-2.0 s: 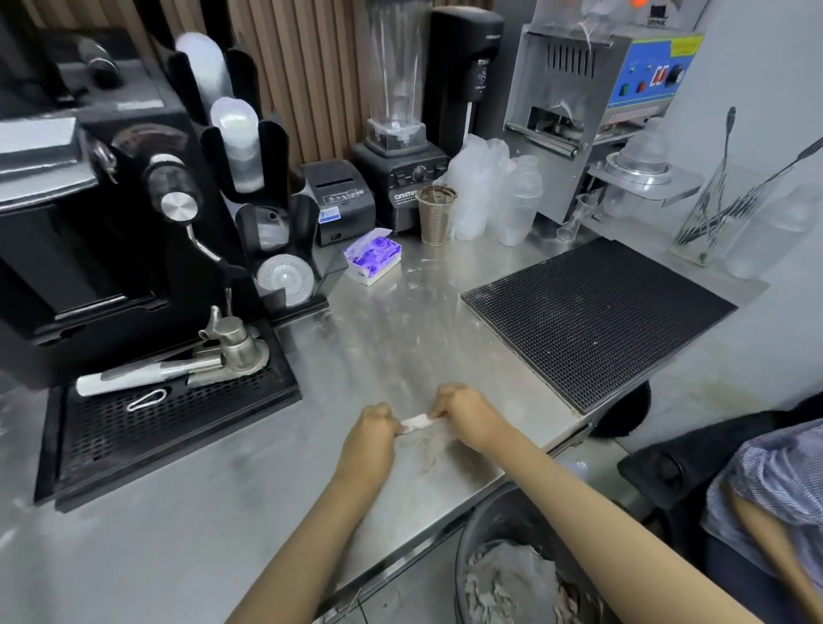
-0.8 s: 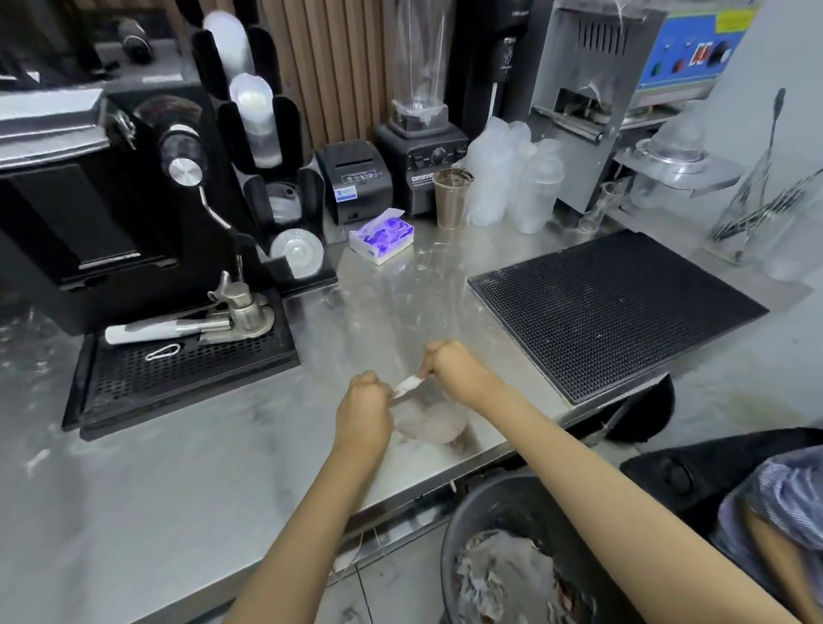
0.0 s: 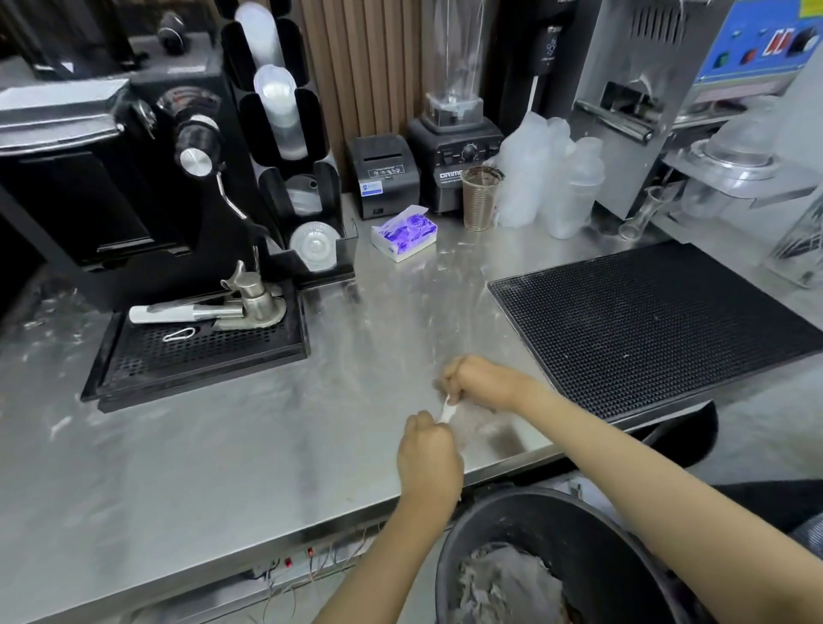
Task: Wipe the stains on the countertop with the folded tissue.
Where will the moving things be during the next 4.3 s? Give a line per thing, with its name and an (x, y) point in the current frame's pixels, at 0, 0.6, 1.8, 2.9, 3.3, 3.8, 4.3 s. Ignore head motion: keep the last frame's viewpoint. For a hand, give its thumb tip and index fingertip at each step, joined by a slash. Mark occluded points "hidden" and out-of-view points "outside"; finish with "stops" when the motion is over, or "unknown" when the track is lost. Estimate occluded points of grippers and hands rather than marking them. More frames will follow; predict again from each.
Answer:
white tissue: (447, 410) (457, 401) (430, 391) (420, 433) (449, 433) (468, 391) (434, 413)
left hand: (445, 464)/(441, 451) (432, 407)/(439, 401) (390, 397)/(411, 389) (397, 471)/(414, 456) (434, 478)/(445, 468) (439, 417)/(454, 406) (411, 440)/(420, 433)
right hand: (460, 399)/(463, 400) (489, 394)/(476, 393) (463, 385)/(449, 380) (431, 408)/(421, 416) (459, 426)/(463, 417) (496, 375)/(474, 379) (455, 403)/(448, 407)

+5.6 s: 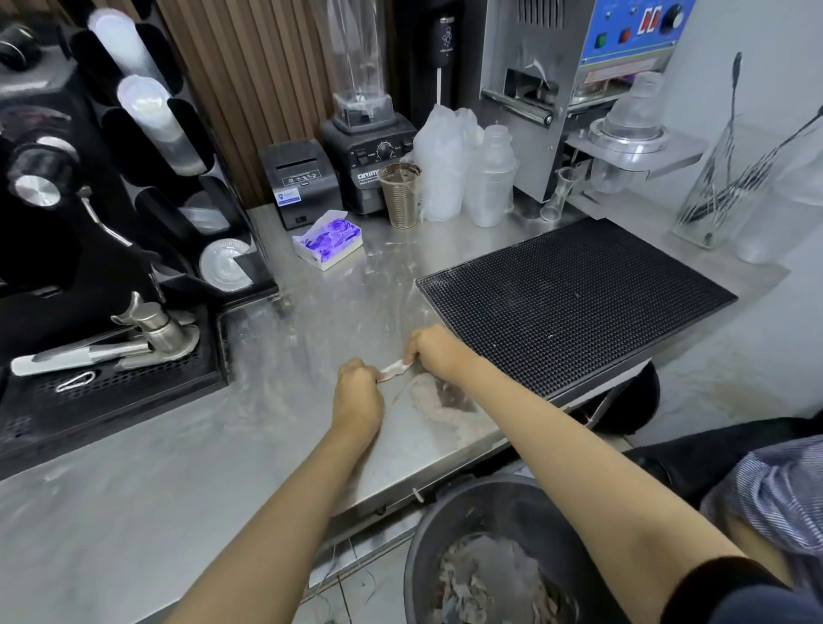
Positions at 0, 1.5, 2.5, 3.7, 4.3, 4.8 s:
white tissue: (393, 371) (433, 402) (376, 355) (470, 451) (430, 420) (473, 498)
left hand: (360, 386)/(378, 376) (391, 425)/(409, 415) (350, 373)/(352, 374) (427, 489)/(441, 477) (388, 445)/(404, 437) (445, 467)/(463, 469)
right hand: (430, 359)/(413, 363) (479, 391)/(454, 388) (396, 345)/(390, 342) (514, 439)/(492, 446) (460, 410)/(448, 415) (491, 502)/(483, 486)

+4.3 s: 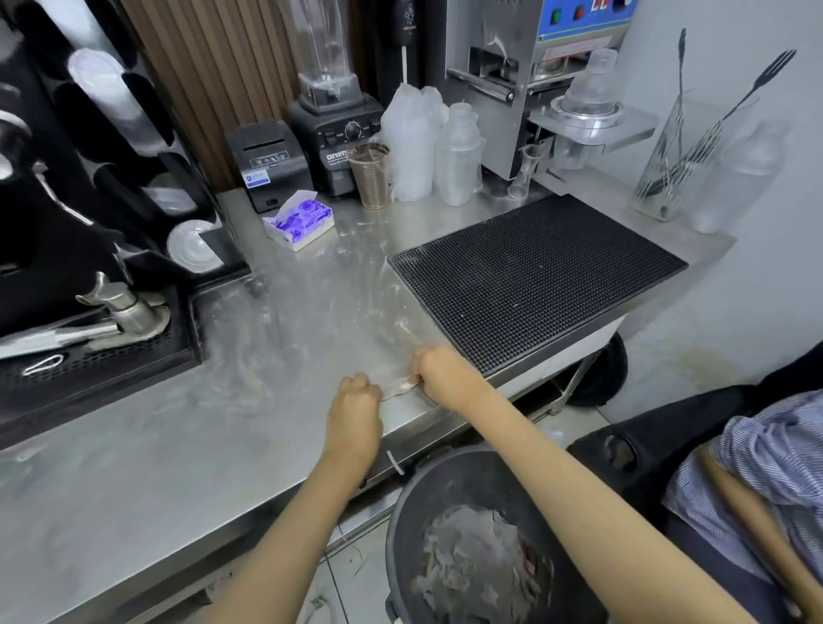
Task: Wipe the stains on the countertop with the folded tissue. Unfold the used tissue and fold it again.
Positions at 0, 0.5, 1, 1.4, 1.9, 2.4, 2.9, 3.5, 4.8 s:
white tissue: (400, 387) (439, 452) (467, 429) (449, 405) (371, 394) (195, 420) outside outside outside
left hand: (360, 412)/(375, 404) (411, 426)/(430, 427) (434, 396)/(442, 397) (449, 395)/(457, 393) (369, 380)/(373, 373) (177, 392)/(180, 402) outside outside outside
right hand: (428, 376)/(417, 382) (455, 455)/(448, 441) (459, 446)/(453, 434) (448, 411)/(450, 414) (367, 399)/(373, 408) (221, 405)/(214, 413) outside outside outside

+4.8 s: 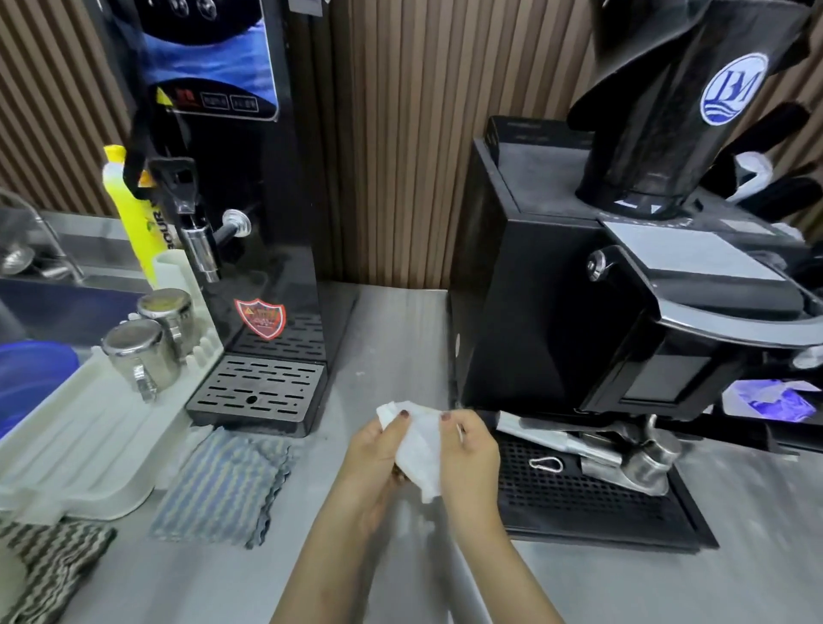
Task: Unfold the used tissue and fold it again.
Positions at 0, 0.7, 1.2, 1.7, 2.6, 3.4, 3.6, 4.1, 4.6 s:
white tissue: (419, 445) (393, 462) (380, 459) (383, 456) (383, 444) (369, 455) (384, 459) (388, 474) (377, 444)
left hand: (412, 413)/(424, 421) (386, 426)/(392, 435) (352, 420)/(349, 452) (349, 426)/(355, 444) (369, 434)/(351, 429) (358, 397)/(357, 387) (366, 432)/(357, 401) (348, 459)/(365, 447) (362, 451)/(358, 417)
right hand: (446, 416)/(434, 427) (406, 439)/(396, 444) (392, 431)/(382, 436) (382, 433)/(379, 432) (396, 421)/(386, 432) (403, 433)/(399, 440) (417, 425)/(409, 429) (416, 449)/(434, 450) (389, 448)/(393, 418)

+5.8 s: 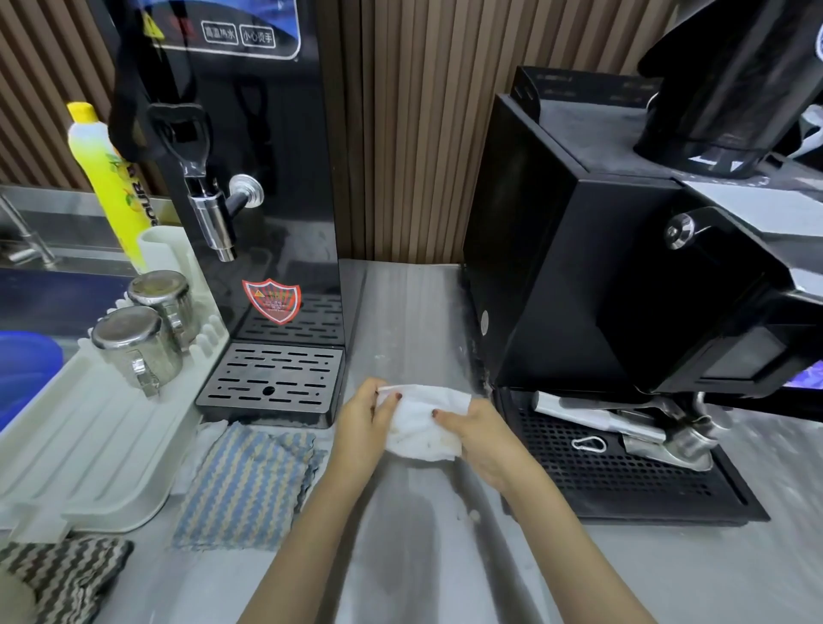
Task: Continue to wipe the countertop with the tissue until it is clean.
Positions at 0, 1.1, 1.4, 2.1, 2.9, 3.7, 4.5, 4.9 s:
white tissue: (422, 421) (380, 352) (406, 403) (426, 401) (465, 377) (427, 409) (447, 507) (435, 470)
left hand: (393, 394)/(393, 399) (371, 408)/(355, 378) (367, 413)/(357, 379) (367, 415)/(359, 379) (369, 415)/(360, 378) (367, 415)/(359, 379) (354, 578)/(346, 548) outside/(335, 569)
right hand: (434, 417)/(418, 403) (384, 377)/(370, 364) (429, 411)/(402, 400) (441, 425)/(408, 398) (465, 402)/(451, 370) (441, 437)/(405, 403) (471, 538)/(419, 506) (477, 505)/(432, 462)

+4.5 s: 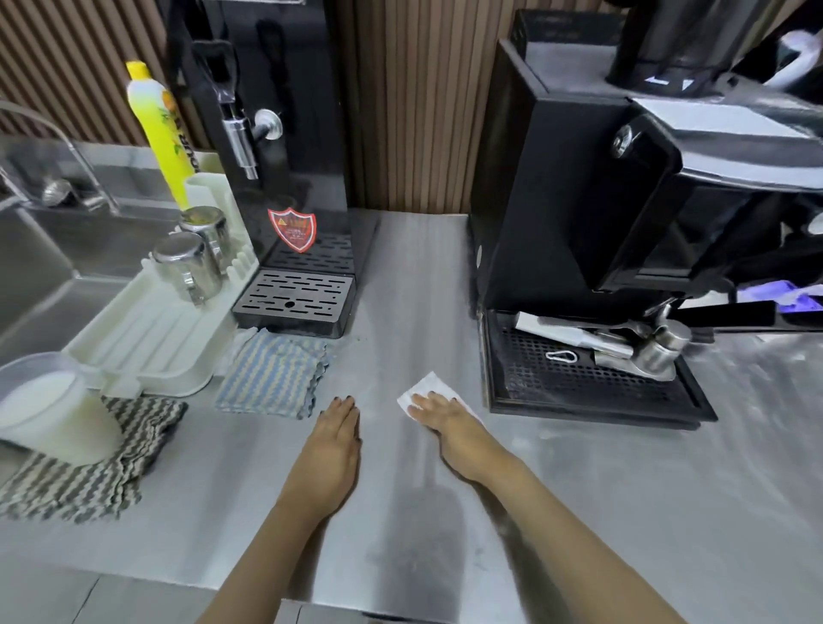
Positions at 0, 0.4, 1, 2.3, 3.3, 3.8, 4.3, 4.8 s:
white tissue: (432, 399) (423, 367) (429, 469) (428, 480) (418, 520) (519, 506) (617, 522) (644, 534)
left hand: (351, 440)/(349, 425) (351, 475)/(338, 434) (346, 495)/(325, 443) (339, 484)/(326, 443) (337, 483)/(325, 442) (337, 481)/(327, 443) (377, 469)/(365, 433) (376, 470)/(368, 432)
right hand: (451, 423)/(409, 397) (456, 396)/(421, 362) (460, 486)/(416, 474) (453, 511)/(403, 483) (426, 565)/(393, 502) (535, 555)/(502, 483) (625, 575)/(599, 495) (651, 574)/(619, 506)

